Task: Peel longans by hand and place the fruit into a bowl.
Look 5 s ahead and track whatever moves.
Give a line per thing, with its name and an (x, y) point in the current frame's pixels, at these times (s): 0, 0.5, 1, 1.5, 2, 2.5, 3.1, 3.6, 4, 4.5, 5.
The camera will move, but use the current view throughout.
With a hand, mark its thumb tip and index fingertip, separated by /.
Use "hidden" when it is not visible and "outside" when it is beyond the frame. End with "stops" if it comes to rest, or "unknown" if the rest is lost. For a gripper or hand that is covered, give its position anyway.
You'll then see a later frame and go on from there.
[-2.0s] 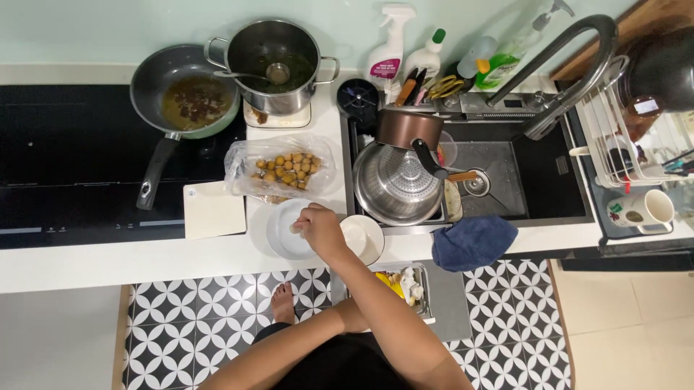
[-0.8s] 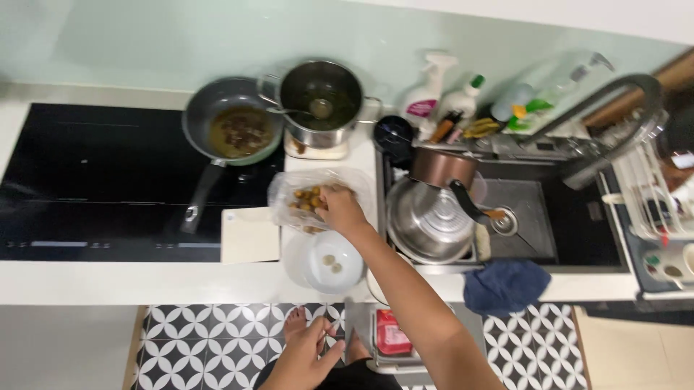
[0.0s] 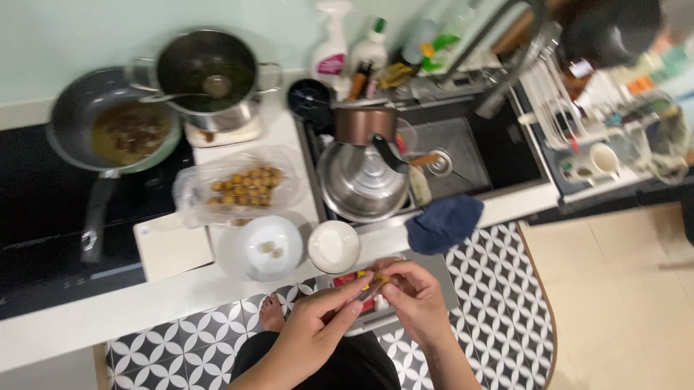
small knife with brown handle: (363, 292) (418, 304) (418, 296) (420, 296) (421, 296) (412, 295) (324, 316) (311, 323) hidden hidden hidden
longan: (381, 281) (432, 292) (436, 283) (425, 284) (426, 290) (419, 290) (416, 288) (417, 282) (406, 286) stops
left hand: (360, 306)/(368, 276) (419, 317)/(430, 289) (420, 302)/(426, 279) (389, 281)/(395, 272) (421, 299)/(433, 277) (410, 301)/(422, 281) (386, 308)/(418, 283) (372, 294)/(385, 270) (397, 296)/(403, 279) (401, 297)/(410, 283) (394, 286)/(401, 275)
right hand: (387, 288)/(383, 273) (431, 305)/(437, 283) (428, 297)/(438, 282) (424, 293)/(427, 280) (432, 288)/(417, 281) (427, 287)/(411, 282) (414, 286)/(412, 296) (429, 279)/(418, 276) (413, 290)/(406, 280) (413, 290)/(407, 283) (412, 295)/(410, 286)

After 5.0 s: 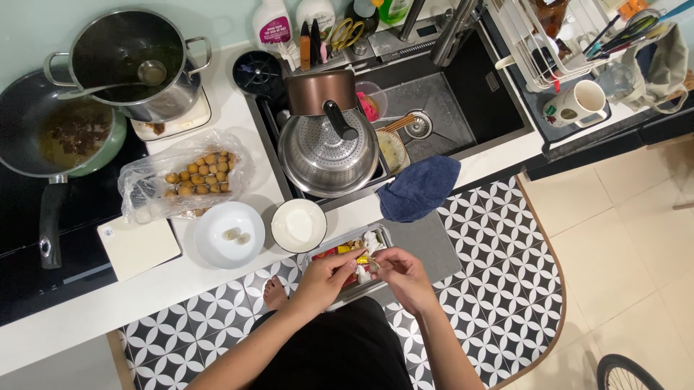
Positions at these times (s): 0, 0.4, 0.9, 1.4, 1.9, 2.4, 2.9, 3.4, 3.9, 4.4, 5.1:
small knife with brown handle: hidden hidden hidden (299, 287) (223, 242) (149, 198) (233, 224) (369, 267) stops
longan: (373, 265) (375, 254) (234, 227) (243, 226) stops
longan: hidden hidden hidden hidden hidden hidden (345, 252) (386, 254) (393, 258) (387, 258) (382, 259)
left hand: (356, 263)/(365, 251) (348, 269)/(345, 253) (328, 297)/(334, 288) (305, 294)/(298, 297) (274, 254)/(266, 260) (195, 164)/(198, 162) (349, 269)/(346, 244) (364, 274)/(375, 241) (371, 281)/(385, 254) (370, 270)/(382, 252) (357, 262)/(363, 255)
right hand: (379, 270)/(376, 261) (386, 258)/(380, 248) (242, 225)/(247, 221) (341, 214)/(342, 208) (408, 198)/(422, 184) (417, 196)/(419, 189) (360, 258)/(354, 238) (386, 264)/(385, 244) (388, 268)/(390, 249) (380, 268)/(383, 249) (381, 265)/(381, 253)

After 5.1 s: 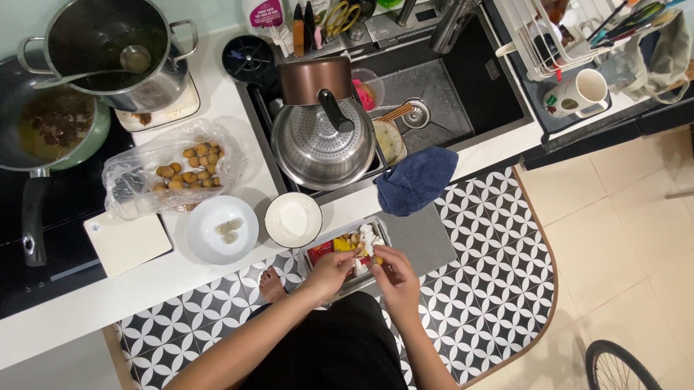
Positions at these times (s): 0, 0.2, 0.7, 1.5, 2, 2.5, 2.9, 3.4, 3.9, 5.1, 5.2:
small knife with brown handle: (367, 272) (367, 272) (368, 274) (272, 311) (271, 309) (274, 300) hidden hidden hidden hidden hidden
longan: (377, 259) (381, 258) (378, 268) (375, 263) (379, 252) (378, 267) (372, 258) (373, 257) (371, 261) (245, 226) (245, 232)
left hand: (352, 260)/(357, 253) (355, 265)/(356, 262) (363, 283)/(375, 259) (349, 288)/(370, 261) (339, 279)/(356, 252) (335, 266)/(348, 242) (351, 268)/(354, 255) (359, 268)/(368, 252) (360, 264)/(370, 251) (249, 293)/(262, 297) (250, 293)/(258, 304)
right hand: (375, 266)/(376, 253) (384, 264)/(380, 246) (388, 265)/(373, 257) (373, 265)/(375, 268) (391, 247)/(381, 248) (373, 266)/(377, 266) (379, 261)/(371, 252) (379, 259)/(370, 250) (374, 276)/(372, 252) (247, 221)/(241, 216) (262, 215)/(258, 208)

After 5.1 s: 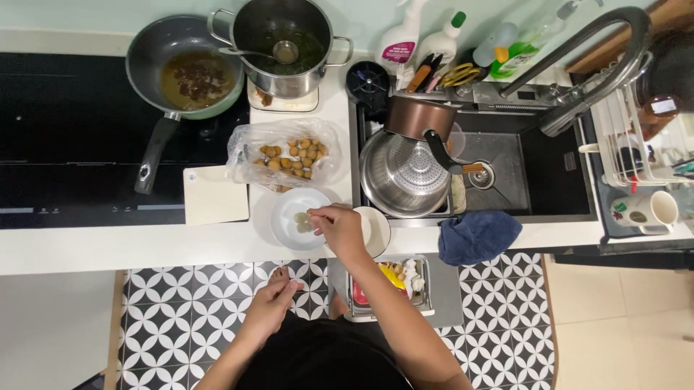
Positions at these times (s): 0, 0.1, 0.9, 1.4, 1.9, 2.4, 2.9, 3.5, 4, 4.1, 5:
small knife with brown handle: hidden hidden (221, 181) (270, 206) (341, 241) (448, 295) (441, 297) (433, 292) hidden hidden hidden
longan: hidden hidden hidden hidden (434, 277) (459, 284) (459, 287) (451, 281) (437, 283) stops
left hand: (295, 285)/(303, 292) (296, 285)/(299, 297) (280, 161)/(279, 158) (317, 184)/(318, 172) (413, 281)/(423, 249) (442, 307)/(458, 278) (438, 304)/(453, 281) (433, 292)/(445, 275) (413, 277)/(422, 267) (412, 277)/(420, 267) (423, 295)/(440, 276)
right hand: (315, 219)/(311, 213) (334, 217)/(331, 209) (461, 237)/(474, 226) (456, 245)/(460, 235) (442, 286)/(435, 265) (453, 294)/(460, 268) (451, 295)/(461, 276) (441, 288)/(451, 270) (433, 288)/(442, 275) (433, 291)/(438, 275) (440, 290)/(427, 277)

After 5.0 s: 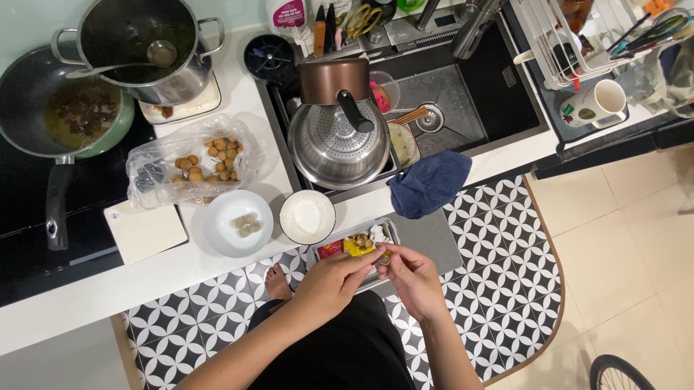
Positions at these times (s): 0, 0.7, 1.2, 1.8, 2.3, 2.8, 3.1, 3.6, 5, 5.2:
small knife with brown handle: hidden (284, 300) (279, 301) hidden hidden (270, 273) (149, 259) (136, 281) hidden hidden
longan: (385, 255) (388, 256) (402, 245) (382, 256) (383, 263) (378, 257) (283, 216) (248, 205) hidden hidden
longan: hidden hidden hidden hidden hidden hidden hidden hidden (306, 200) (367, 238)
left hand: (369, 270)/(383, 246) (362, 275)/(382, 250) (344, 268)/(360, 239) (369, 269)/(381, 248) (367, 268)/(379, 257) (352, 268)/(379, 249) (244, 235)/(283, 216) (215, 235)/(234, 206) (304, 209)/(299, 205) (354, 239)/(354, 240)
right hand: (396, 257)/(382, 247) (385, 264)/(385, 264) (417, 243)/(402, 240) (389, 259)/(381, 250) (389, 262)/(383, 255) (373, 269)/(367, 262) (278, 227)/(280, 217) (251, 214)/(251, 201) (370, 222)/(372, 195) (364, 250)/(358, 227)

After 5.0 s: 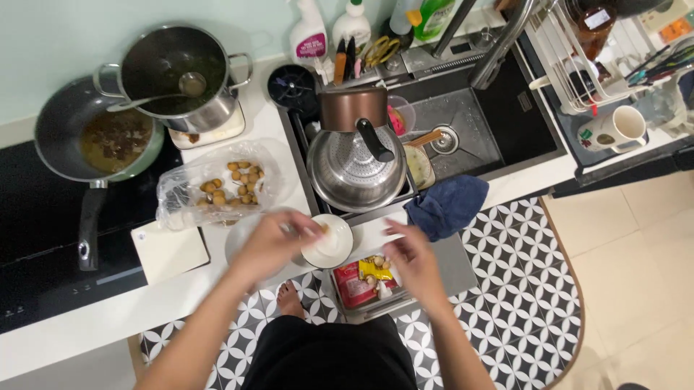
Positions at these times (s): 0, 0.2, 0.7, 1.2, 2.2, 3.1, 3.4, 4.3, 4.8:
small knife with brown handle: hidden hidden (406, 291) (414, 294) hidden hidden hidden (268, 338) (217, 377)
longan: (323, 229) (382, 268) (423, 277) (432, 283) (419, 278) (410, 288) (404, 294) (282, 241) (279, 237)
left hand: (321, 238)/(316, 233) (369, 271)/(369, 270) (401, 305)/(414, 273) (409, 307)/(424, 278) (383, 276)/(390, 267) (396, 295)/(409, 281) (395, 291)/(410, 274) (344, 309)/(340, 304) (294, 314)/(287, 302)
right hand: (385, 250)/(387, 224) (379, 281)/(374, 257) (419, 290)/(420, 264) (426, 295)/(430, 272) (420, 284)/(423, 270) (419, 280)/(404, 278) (412, 285)/(401, 295) (288, 242)/(287, 232) (284, 233)/(279, 229)

